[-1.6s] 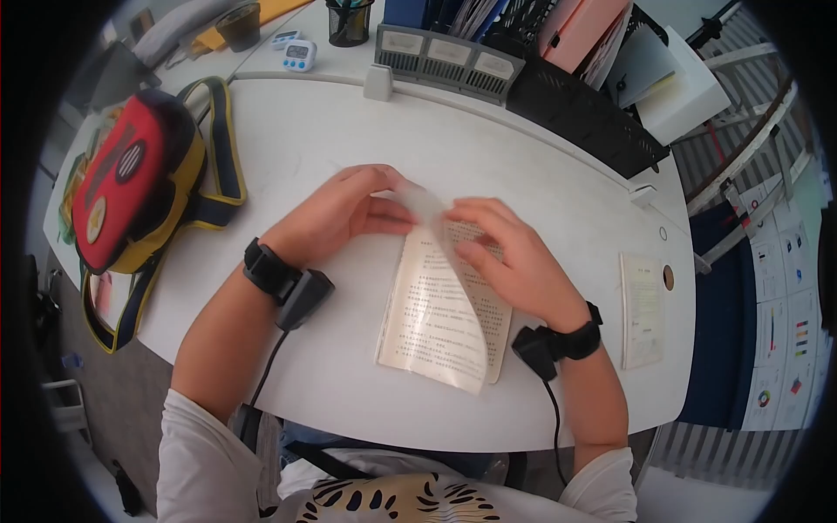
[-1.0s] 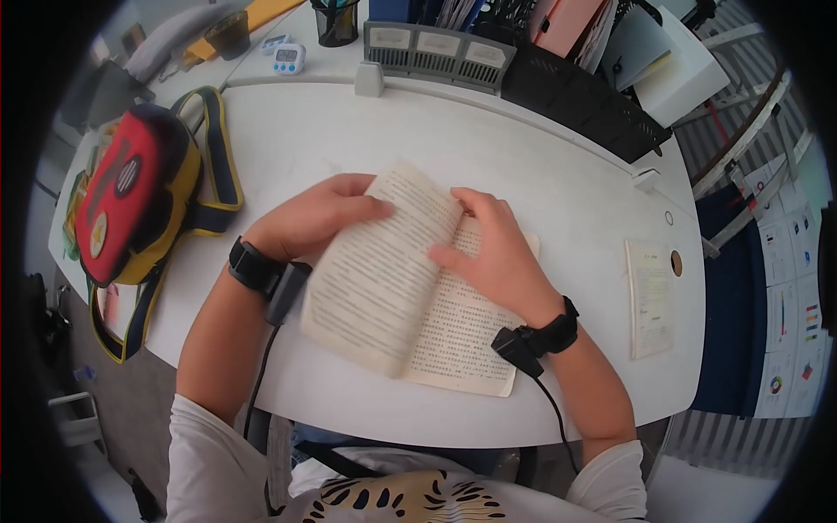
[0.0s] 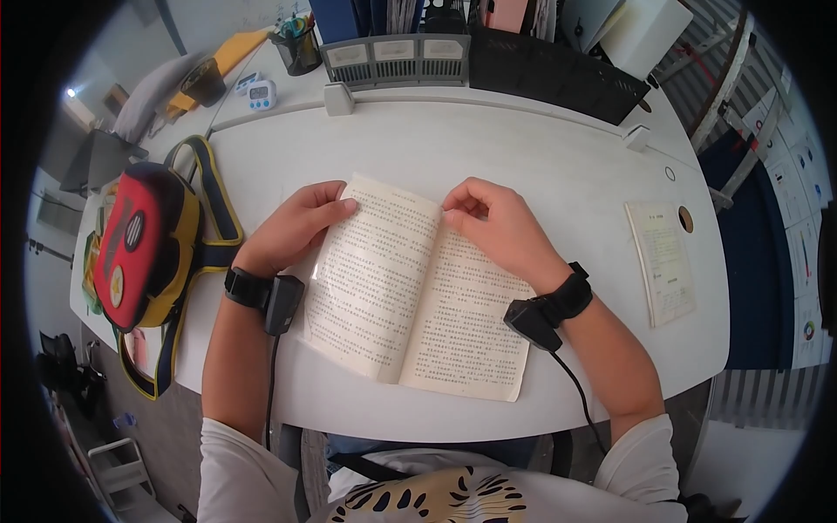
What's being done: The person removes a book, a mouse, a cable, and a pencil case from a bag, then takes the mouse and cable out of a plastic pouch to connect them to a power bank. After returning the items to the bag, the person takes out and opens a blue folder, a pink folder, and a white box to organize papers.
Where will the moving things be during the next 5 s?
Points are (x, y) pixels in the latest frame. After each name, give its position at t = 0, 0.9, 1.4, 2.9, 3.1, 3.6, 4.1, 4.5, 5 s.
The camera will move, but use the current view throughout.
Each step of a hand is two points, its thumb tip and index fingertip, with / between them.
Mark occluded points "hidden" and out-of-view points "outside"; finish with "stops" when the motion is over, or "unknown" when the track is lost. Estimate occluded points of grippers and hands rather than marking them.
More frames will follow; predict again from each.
paperback book with cream pages: (418, 294) (420, 304) (422, 308) (403, 282) (396, 273) (389, 243) (402, 228) (323, 177) (413, 230)
clear plastic book cover: hidden hidden hidden (313, 248) (313, 247) (387, 244) (393, 232) (440, 222) (490, 178)
left hand: (357, 202)/(366, 211) (357, 202)/(349, 221) (358, 202)/(350, 224) (376, 254)/(355, 213) (372, 251)/(348, 201) (346, 188)/(344, 169) (350, 179)/(362, 166) (260, 146)/(287, 122) (345, 180)/(358, 169)
right hand: (447, 214)/(448, 213) (452, 224)/(459, 225) (447, 230)/(452, 229) (468, 239)/(482, 246) (459, 233)/(473, 237) (476, 186)/(463, 190) (466, 190)/(449, 209) (512, 170)/(507, 191) (464, 170)/(427, 190)

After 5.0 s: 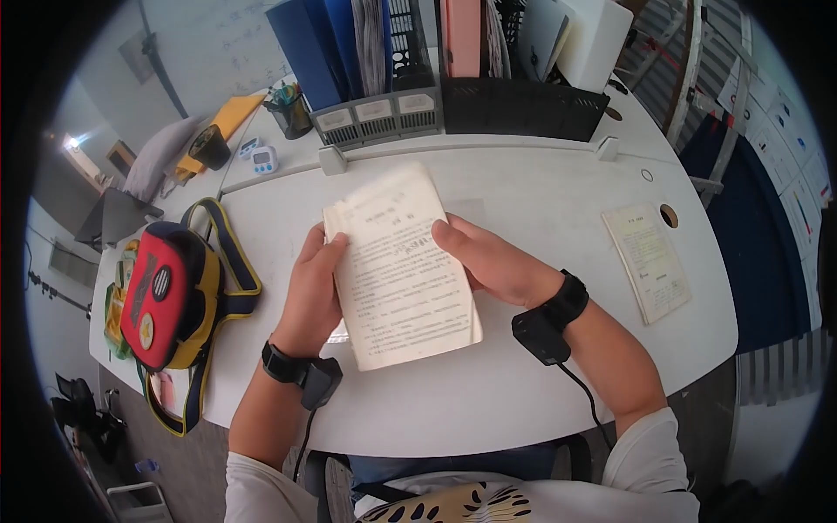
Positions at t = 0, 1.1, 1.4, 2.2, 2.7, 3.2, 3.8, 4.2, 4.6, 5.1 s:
paperback book with cream pages: (403, 268) (440, 258) (440, 258) (437, 264) (414, 261) (398, 261) (430, 253) (424, 257) (422, 258) (428, 261)
clear plastic book cover: (458, 216) (338, 269) (337, 269) (336, 268) (325, 248) (329, 254) (334, 260) (330, 267) stops
left hand: (343, 233)/(353, 222) (396, 291)/(394, 264) (398, 297)/(398, 258) (401, 306)/(399, 261) (379, 310)/(388, 266) (364, 337)/(374, 289) (357, 320)/(363, 280) (356, 318)/(357, 277) (361, 318)/(358, 267) (356, 297)/(347, 252)
right hand: (430, 214)/(412, 233) (459, 236)/(465, 230) (461, 240)/(475, 231) (463, 237)/(469, 225) (399, 284)/(391, 254) (347, 334)/(322, 280) (392, 312)/(372, 273) (380, 319)/(365, 281) (363, 318)/(362, 286) (372, 293)/(376, 274)

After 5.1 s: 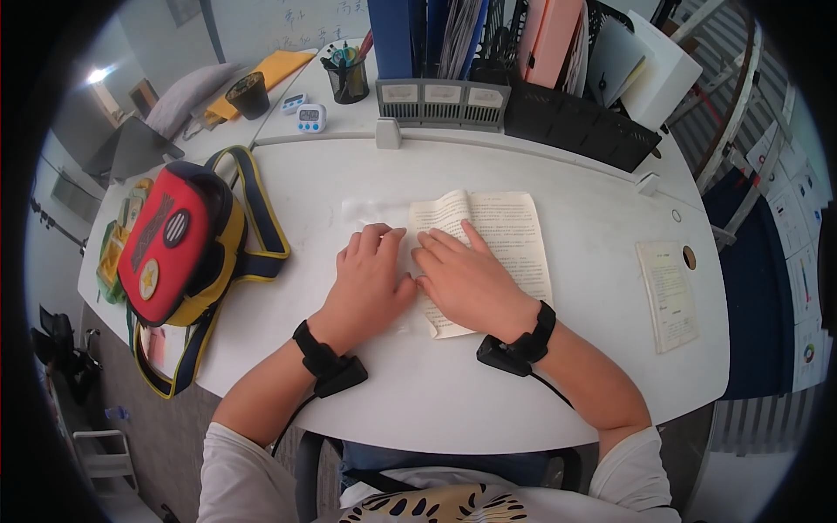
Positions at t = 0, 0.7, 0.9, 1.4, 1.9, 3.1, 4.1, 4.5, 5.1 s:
paperback book with cream pages: (484, 258) (473, 258) (468, 258) (455, 257) (447, 255) (438, 258) (427, 253) (430, 256) (434, 258)
clear plastic book cover: (377, 248) (363, 245) (360, 248) (356, 249) (359, 243) (359, 243) (365, 244) (382, 258) (384, 253)
left hand: (402, 281)/(401, 232) (391, 273)/(396, 234) (387, 269)/(396, 238) (385, 262)/(400, 244) (382, 258)/(394, 243) (373, 271)/(387, 256) (380, 284)/(391, 265) (374, 260)/(357, 222) (354, 232)/(338, 200)
right hand: (420, 280)/(426, 261) (412, 275)/(409, 266) (425, 288)/(428, 286) (403, 296)/(392, 281) (410, 305)/(408, 286) (412, 318)/(391, 295) (393, 334)/(386, 306) (418, 310)/(413, 302) (537, 235)/(534, 230)

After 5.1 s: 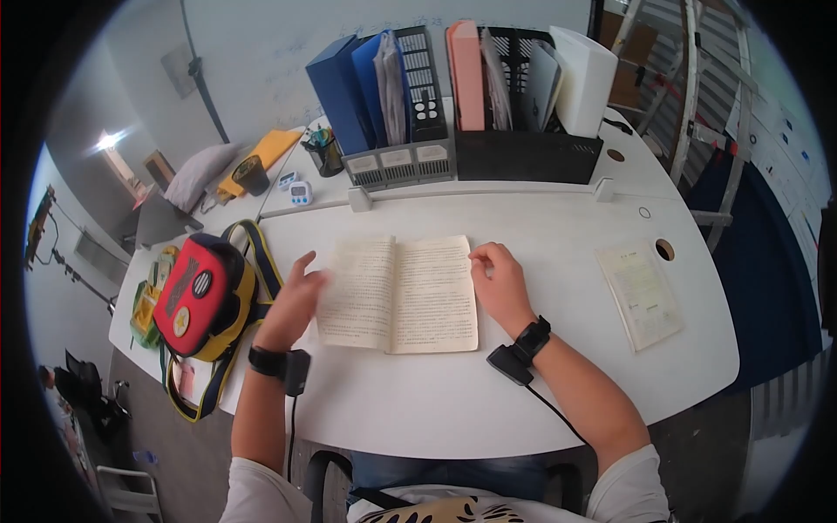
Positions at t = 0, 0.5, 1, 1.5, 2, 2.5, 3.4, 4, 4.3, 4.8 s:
paperback book with cream pages: (396, 294) (428, 300) (443, 286) (404, 302) (398, 303) (398, 303) (421, 299) (431, 295) (422, 300) (414, 301)
clear plastic book cover: (356, 294) (422, 299) (418, 287) (471, 291) (475, 295) (477, 296) (496, 288) stops
left hand: (327, 279)/(319, 257) (398, 274)/(388, 258) (396, 272)/(410, 266) (383, 286)/(387, 273) (388, 307)/(372, 266) (394, 308)/(381, 273) (429, 321)/(438, 277) (457, 324)/(482, 279) (451, 318)/(465, 281) (450, 313)/(455, 282)
right hand: (476, 261)/(474, 258) (474, 256)/(473, 259) (448, 244)/(432, 260) (465, 245)/(468, 258) (480, 297)/(486, 271) (469, 307)/(463, 268) (471, 295)/(472, 298) (474, 299)/(473, 297) (468, 297)/(467, 294) (468, 306)/(477, 305)

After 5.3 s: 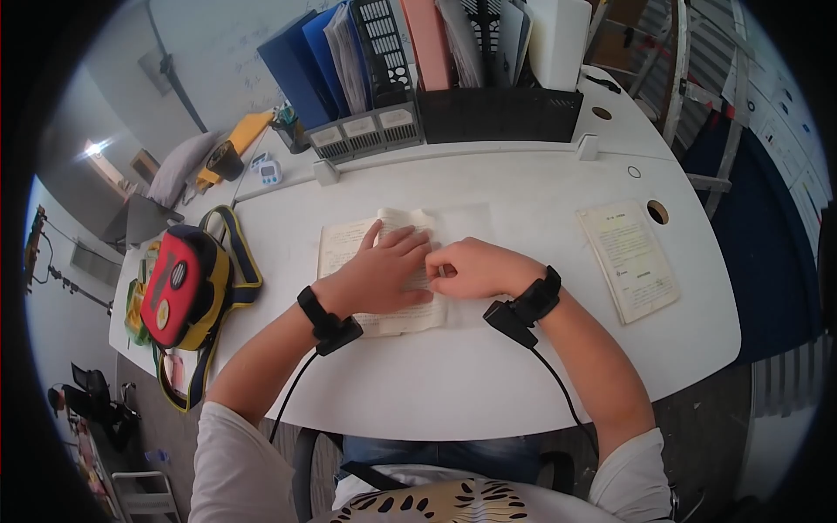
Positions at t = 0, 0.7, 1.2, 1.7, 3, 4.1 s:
paperback book with cream pages: (382, 272) (392, 272) (388, 272) (388, 273) (394, 275) (405, 277)
clear plastic book cover: (464, 261) (481, 268) (474, 269) (472, 271) (480, 275) (479, 277)
left hand: (424, 296)/(429, 249) (427, 285)/(442, 249) (425, 290)/(432, 255) (434, 287)/(443, 249) (425, 289)/(437, 260) (424, 296)/(441, 270)
right hand: (440, 288)/(442, 285) (476, 217)/(489, 203) (472, 213)/(480, 204) (468, 214)/(477, 205) (473, 205)/(485, 196) (478, 208)/(489, 201)

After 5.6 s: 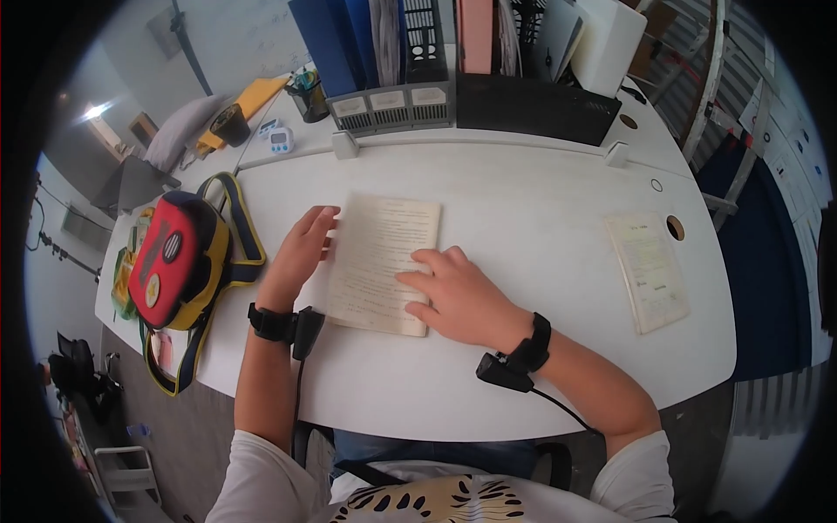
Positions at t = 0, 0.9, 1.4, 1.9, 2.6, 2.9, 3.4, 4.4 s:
paperback book with cream pages: (382, 264) (383, 258) (375, 246) (375, 222) (167, 264) (168, 246) (173, 251) hidden
clear plastic book cover: (382, 264) (383, 258) (375, 246) (375, 222) (167, 264) (168, 246) (173, 251) hidden
red and yellow bag: (179, 260) (179, 260) (179, 260) (179, 260) (162, 261) stops
left hand: (331, 211)/(338, 210) (357, 221)/(356, 209) (330, 207)/(344, 182) (245, 289)/(222, 248) (114, 236)/(114, 237) (117, 245)/(117, 242) (119, 244)/(119, 245) (451, 284)/(459, 281)
right hand: (413, 311)/(404, 276) (406, 339)/(403, 269) (391, 334)/(394, 257) (431, 217)/(421, 216) (193, 258)/(197, 255) (184, 242)/(182, 244) (176, 271)/(175, 266) (658, 275)/(682, 262)

